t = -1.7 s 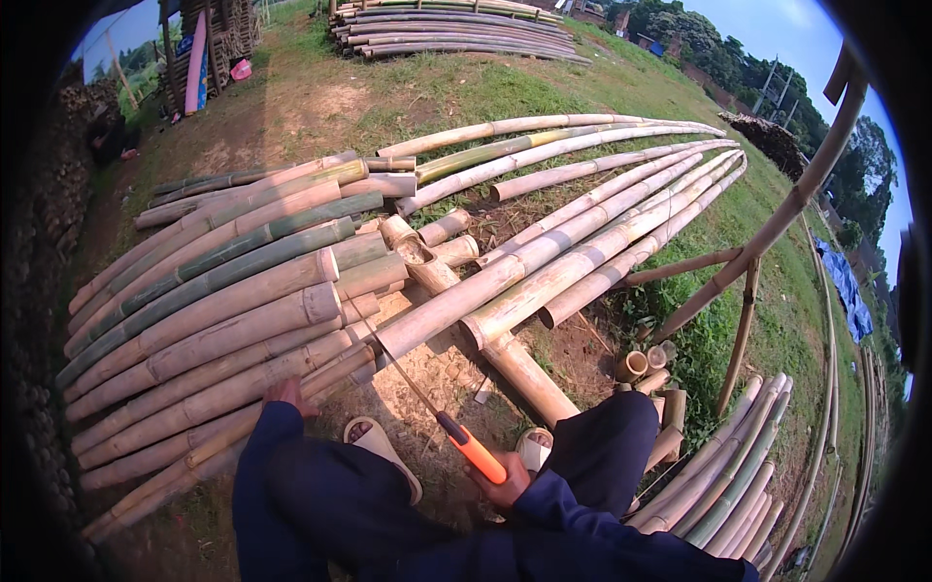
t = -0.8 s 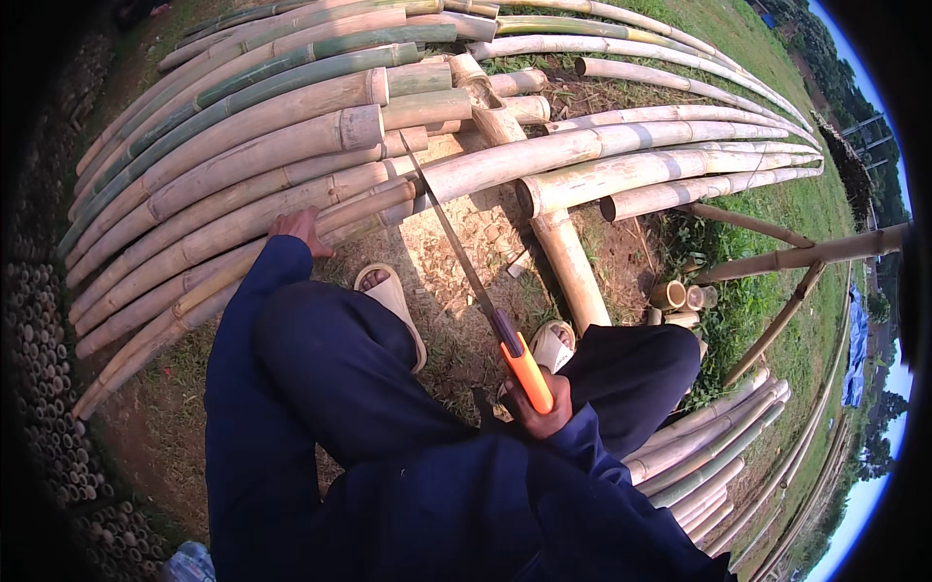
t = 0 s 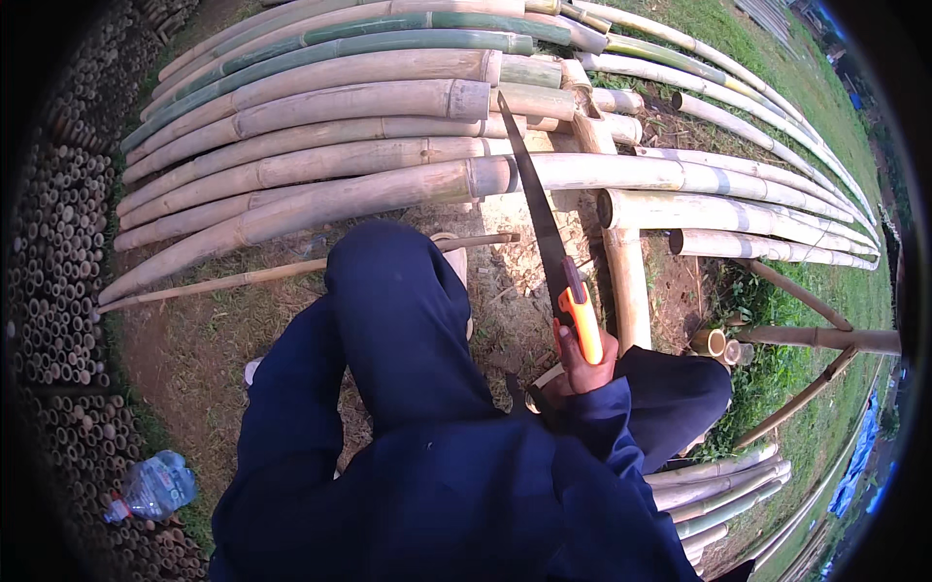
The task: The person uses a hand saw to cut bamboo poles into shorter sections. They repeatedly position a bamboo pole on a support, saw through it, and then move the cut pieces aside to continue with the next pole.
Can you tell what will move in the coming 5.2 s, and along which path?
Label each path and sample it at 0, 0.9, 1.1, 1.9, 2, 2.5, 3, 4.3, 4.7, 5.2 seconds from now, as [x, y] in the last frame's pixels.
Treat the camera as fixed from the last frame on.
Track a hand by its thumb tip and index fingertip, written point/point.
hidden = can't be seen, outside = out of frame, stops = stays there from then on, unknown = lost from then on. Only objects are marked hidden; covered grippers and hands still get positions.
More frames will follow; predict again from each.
hand saw with orange handle: [565, 272] [551, 273] [579, 317] [589, 350] [589, 355] [588, 357] [577, 303] [581, 332] [573, 278] [589, 384]
long thick pale bamboo pole: [562, 172] [553, 171] [562, 178] [571, 198] [574, 198] [577, 194] [573, 196] stops
thin bamboo measuring stick: [284, 271] [465, 264] stops
left hand: [397, 257]/[382, 231] [392, 213]/[394, 164] [380, 230]/[382, 179] [393, 246]/[391, 211] [391, 251]/[389, 216] [390, 258]/[389, 220] [388, 255]/[389, 216] [387, 243]/[390, 208] stops
right hand: [562, 326]/[560, 335] [551, 349]/[559, 351] [571, 385]/[575, 377] [583, 417]/[581, 403] [583, 419]/[581, 406] [582, 424]/[582, 415] [577, 388]/[575, 383] [573, 399]/[575, 387] [565, 354]/[570, 343] [579, 410]/[579, 394]

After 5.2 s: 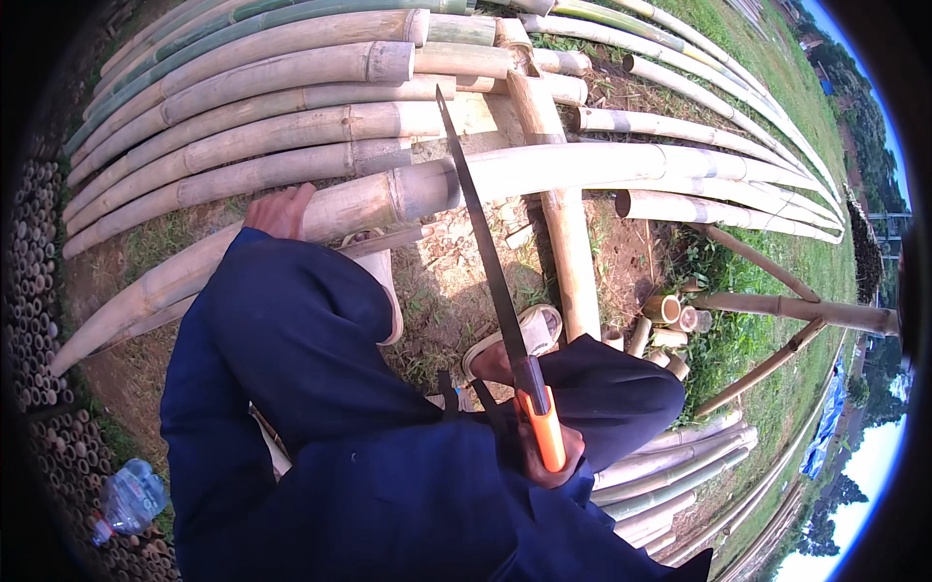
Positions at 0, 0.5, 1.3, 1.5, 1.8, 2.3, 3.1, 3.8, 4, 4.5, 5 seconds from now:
hand saw with orange handle: [523, 367] [513, 311] [512, 347] [496, 259] [493, 253] [488, 229] [490, 242] [529, 384] [486, 211] [496, 249] [493, 246]
long thick pale bamboo pole: [510, 170] [511, 164] [509, 163] [512, 161] [510, 164] [511, 162] [510, 159] [508, 156] stops
left hand: [304, 224]/[307, 189] [314, 239]/[306, 185] [305, 240]/[304, 181] [304, 239]/[303, 180] [307, 242]/[305, 181] [307, 240]/[306, 180] [305, 232]/[305, 177] [308, 225]/[305, 171] [305, 228]/[306, 172] [306, 216]/[304, 164] [305, 216]/[306, 165]
right hand: [513, 396]/[512, 379] [509, 371]/[507, 361] [507, 390]/[507, 378] [499, 360]/[501, 355] [497, 351]/[500, 354] [492, 345]/[496, 352] [492, 343]/[497, 352] [516, 413]/[516, 394] [493, 330]/[494, 335] [498, 339]/[501, 332] [494, 341]/[496, 337]

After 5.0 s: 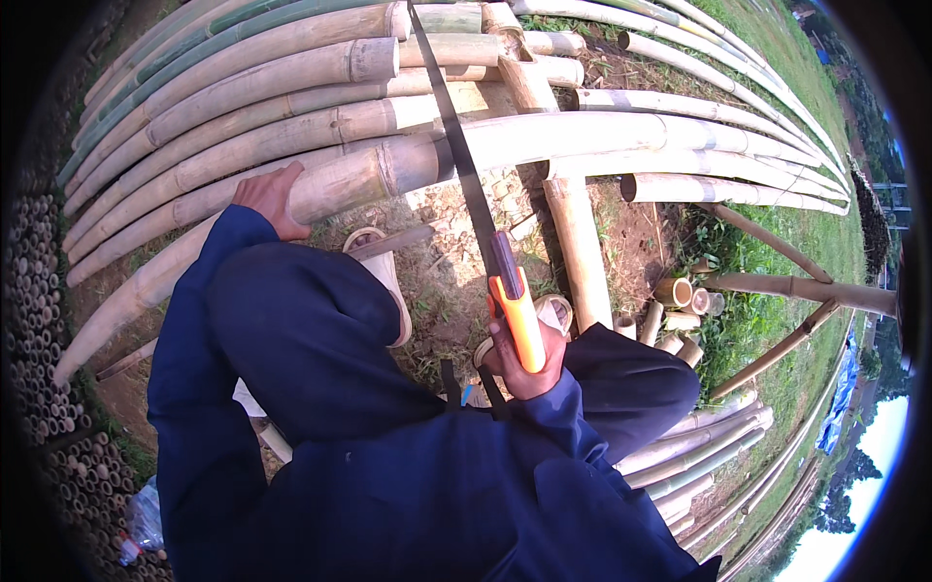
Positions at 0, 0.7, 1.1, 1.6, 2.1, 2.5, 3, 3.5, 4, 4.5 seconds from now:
hand saw with orange handle: [495, 244] [535, 376] [527, 349] [530, 360] [537, 379] [532, 376] [531, 373] [540, 382] [481, 208] [483, 227]
right hand: [502, 343]/[504, 339] [527, 404]/[524, 385] [520, 392]/[521, 376] [523, 400]/[522, 384] [522, 396]/[521, 375] [522, 398]/[520, 378] [521, 405]/[522, 385] [528, 413]/[528, 392] [483, 298]/[492, 300] [493, 317]/[498, 323]

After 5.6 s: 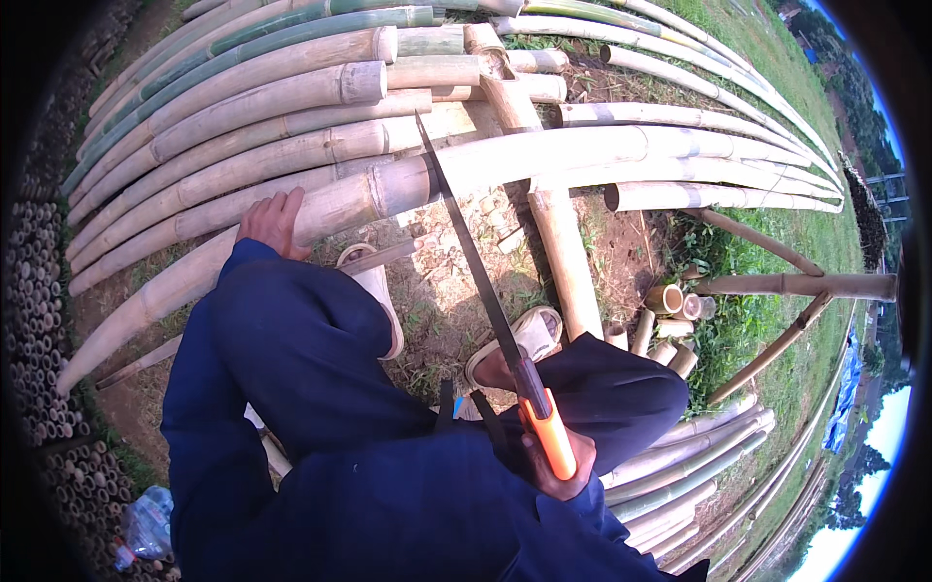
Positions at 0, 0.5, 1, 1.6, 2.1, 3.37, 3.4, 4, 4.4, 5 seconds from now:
hand saw with orange handle: [521, 371] [518, 369] [509, 342] [463, 223] [461, 218] [468, 244] [471, 252] [511, 345] [501, 324] [519, 363]
right hand: [514, 412]/[516, 387] [505, 398]/[507, 383] [502, 371]/[504, 370] [477, 326]/[485, 334] [478, 323]/[485, 332] [481, 335]/[483, 334] [484, 346]/[486, 344] [507, 396]/[509, 376] [503, 385]/[506, 368] [516, 404]/[516, 381]

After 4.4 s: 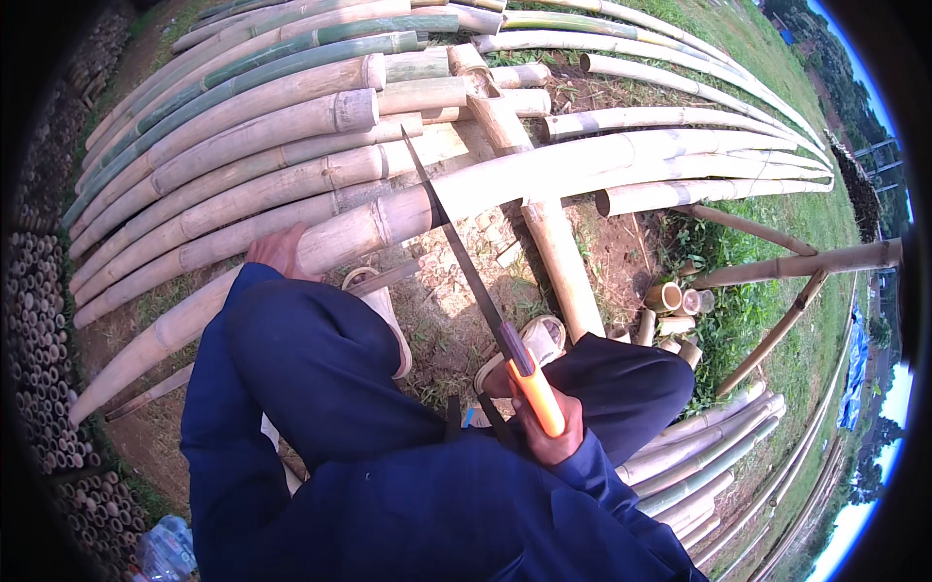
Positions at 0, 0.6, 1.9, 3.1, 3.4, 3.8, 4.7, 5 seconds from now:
hand saw with orange handle: [505, 333] [525, 369] [529, 369] [520, 367] [481, 291] [462, 271] stops
long thick pale bamboo pole: [492, 183] [490, 184] [494, 185] [497, 182] [492, 181] [476, 181] [472, 178] [471, 174]
right hand: [512, 392]/[513, 375] [526, 409]/[524, 387] [529, 405]/[527, 386] [510, 399]/[515, 388] [494, 373]/[499, 362] [485, 362]/[489, 353] [478, 365]/[481, 351] [472, 357]/[474, 346]

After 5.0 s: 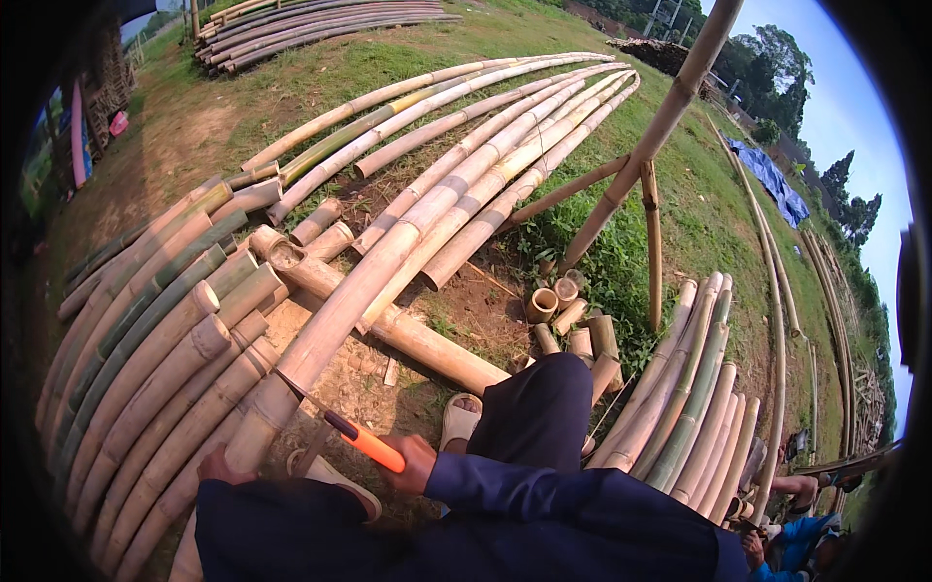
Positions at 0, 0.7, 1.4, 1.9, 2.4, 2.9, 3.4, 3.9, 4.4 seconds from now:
hand saw with orange handle: [333, 419] [401, 448] [351, 417] [329, 409] [329, 412] [339, 417] [387, 436] [393, 439] [453, 437]
left hand: [255, 476]/[225, 449] [260, 479]/[235, 451] [260, 474]/[233, 446] [257, 473]/[232, 447] [254, 470]/[227, 441] [248, 460]/[220, 431] [261, 482]/[235, 453] [268, 480]/[238, 445] [276, 452]/[254, 432]
right hand: [390, 473]/[386, 464] [437, 488]/[433, 480] [407, 468]/[408, 461] [394, 467]/[395, 459] [390, 468]/[392, 460] [389, 467]/[389, 457] [422, 480]/[424, 472] [433, 483]/[425, 468] [475, 469]/[469, 445]

